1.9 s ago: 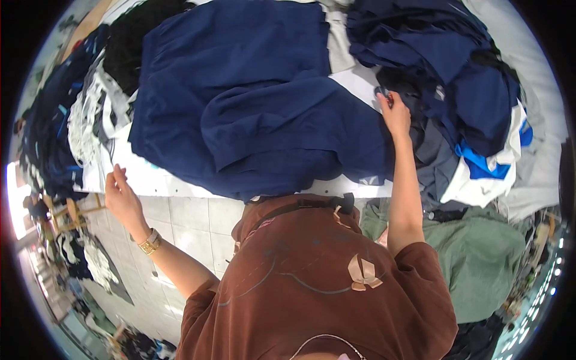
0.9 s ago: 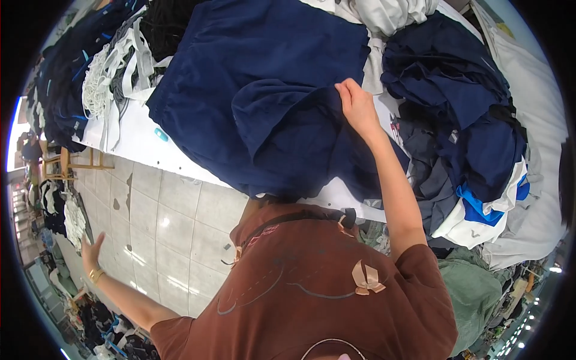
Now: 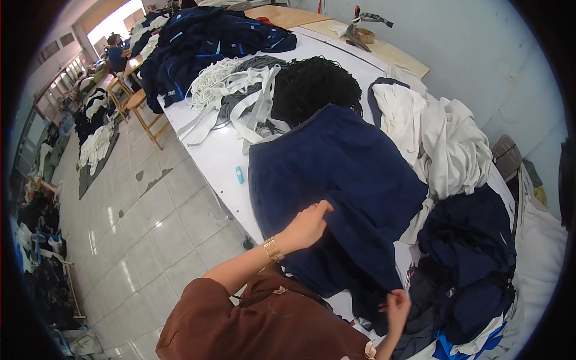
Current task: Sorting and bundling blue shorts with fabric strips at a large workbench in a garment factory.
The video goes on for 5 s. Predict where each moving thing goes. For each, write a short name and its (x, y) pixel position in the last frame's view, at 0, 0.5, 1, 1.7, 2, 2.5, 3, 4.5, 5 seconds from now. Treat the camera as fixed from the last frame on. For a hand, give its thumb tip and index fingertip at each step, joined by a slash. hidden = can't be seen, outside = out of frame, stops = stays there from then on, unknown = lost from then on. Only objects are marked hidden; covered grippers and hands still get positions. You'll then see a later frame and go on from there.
navy blue shorts: (351, 252) (424, 256) (202, 78) (219, 126) stops
navy blue shorts: hidden hidden hidden hidden (465, 246) (462, 243) (461, 258) (355, 254) (329, 268)
left hand: (322, 221)/(331, 210) (377, 290)/(419, 227) (143, 20)/(143, 15) (233, 161)/(218, 146) (210, 162)/(204, 151) (229, 167)/(223, 152) (243, 164)/(239, 150) (314, 247)/(321, 237) (301, 249)/(312, 240)
right hand: (390, 297)/(392, 295) (472, 312)/(478, 290) (462, 273)/(464, 257) (463, 282)/(467, 275) (488, 257)/(495, 253) (483, 232)/(484, 228) (485, 257)/(480, 277) (431, 291)/(434, 286) (351, 249)/(359, 241)

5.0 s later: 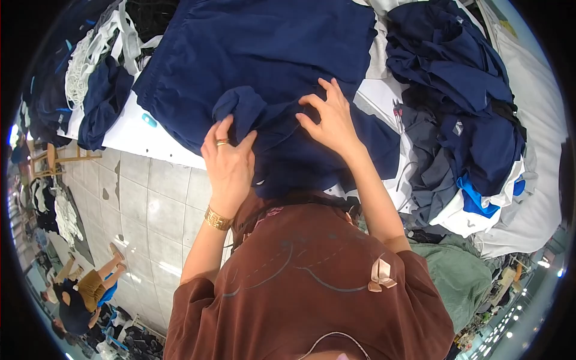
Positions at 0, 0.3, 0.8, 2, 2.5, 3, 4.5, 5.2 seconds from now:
navy blue shorts: (297, 148) (294, 145) (302, 133) (301, 101) (335, 161) (241, 66) (170, 65) (170, 65)
long white fabric strip: (129, 40) (129, 40) (129, 40) (129, 40) (129, 40) (129, 40) (123, 42) (96, 30)
left hand: (246, 152)/(251, 134) (236, 136)/(228, 122) (224, 144)/(220, 101) (107, 23)/(103, 15) (113, 171)/(94, 183) (178, 101)/(149, 96) (126, 45)/(123, 39) (107, 14)/(95, 21)
right hand: (307, 115)/(311, 101) (338, 128)/(332, 117) (384, 125)/(392, 97) (457, 140)/(458, 113) (544, 133)/(531, 67) outside (342, 28)/(353, 10) (128, 38)/(134, 26)

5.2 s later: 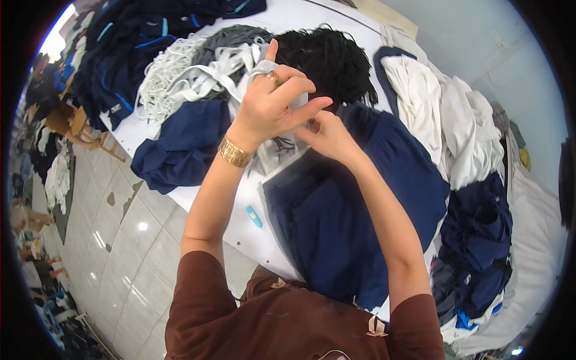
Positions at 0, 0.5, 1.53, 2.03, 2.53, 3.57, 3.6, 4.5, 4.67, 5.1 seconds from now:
long white fabric strip: (288, 99) (276, 46) (307, 34) (289, 105) (298, 107) (307, 91) (299, 96) (316, 143) (315, 143) (417, 278)
left hand: (316, 96)/(302, 90) (246, 34)/(231, 17) unknown
right hand: (297, 132)/(303, 118) (325, 91)/(328, 102) (369, 98)/(363, 104) (374, 100)/(371, 109) (376, 72)/(374, 75) (314, 29)/(308, 21) (290, 34)/(286, 26) (412, 257)/(417, 255) (421, 251)/(421, 253) (411, 284)/(410, 289)

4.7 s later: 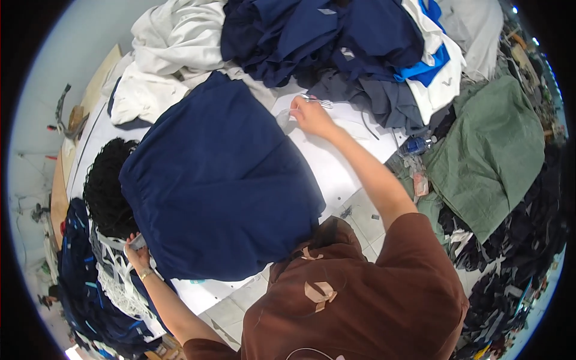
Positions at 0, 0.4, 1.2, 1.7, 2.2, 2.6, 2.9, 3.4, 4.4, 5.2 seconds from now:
stack of shorts: (223, 184) (223, 184) (180, 230) (181, 230) (210, 193) (227, 174) (220, 179) (220, 183) (212, 187) (204, 198)
long white fabric strip: (137, 241) (312, 140) (84, 213) (80, 172) (163, 138) (167, 130) (174, 139) (158, 141) (161, 143) (158, 151)
left hand: (124, 243)/(127, 236) (125, 242)/(131, 241) (77, 216)/(92, 225) (69, 191)/(89, 204) (97, 42)/(114, 47) (136, 165)/(140, 186) (185, 173)/(179, 167) (167, 155)/(169, 148) (181, 162)/(180, 160) (166, 152)/(165, 153)
right hand: (291, 116)/(297, 114) (331, 139)/(342, 138) (135, 203)/(126, 186) (137, 182)/(136, 158) (163, 133)/(179, 146) (179, 124)/(194, 141) (174, 133)/(189, 150) (166, 146)/(182, 159) (161, 150)/(176, 162) (169, 161)/(181, 170)

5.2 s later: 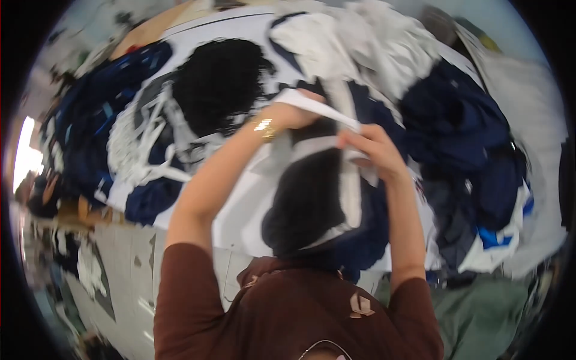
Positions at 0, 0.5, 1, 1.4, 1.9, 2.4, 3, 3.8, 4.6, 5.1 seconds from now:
stack of shorts: (324, 180) (344, 192) (339, 189) (330, 186) (330, 179) (352, 178) stops
long white fabric strip: (324, 110) (333, 119) (325, 110) (334, 111) (324, 113) (330, 123) (322, 138) (316, 125) (327, 121) (327, 121)
left hand: (317, 113)/(313, 112) (312, 114)/(318, 110) (303, 117)/(306, 113) (329, 123)/(328, 117) (335, 146)/(331, 143) (361, 120)/(372, 132) (377, 148)/(375, 158) (363, 141)/(366, 137) (356, 152)/(347, 141) (351, 159)/(352, 146)
right hand: (344, 134)/(340, 148) (334, 117)/(328, 134) (333, 114)/(328, 132) (352, 122)/(349, 139) (354, 112)/(347, 122) (384, 132)/(385, 119) (346, 119)/(335, 115) (351, 139)/(343, 118) (363, 138)/(368, 132) (361, 142)/(369, 156)

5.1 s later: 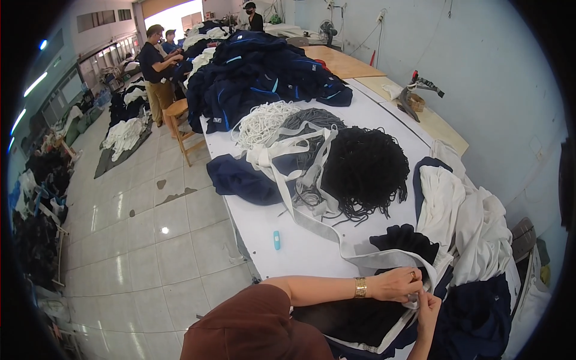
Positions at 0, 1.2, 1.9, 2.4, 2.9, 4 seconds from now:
long white fabric strip: (414, 263) (402, 307) (408, 304) (416, 317) (397, 325) (398, 316)
left hand: (406, 298)/(416, 290) (371, 307)/(375, 297) (379, 308)/(382, 294) (406, 320)/(409, 321) (376, 311)/(363, 309) (387, 311)/(378, 300)
right hand: (419, 292)/(414, 305) (449, 320)/(444, 327) (423, 318)/(411, 321) (441, 345)/(435, 336) (433, 344)/(422, 342) (425, 318)/(407, 334)

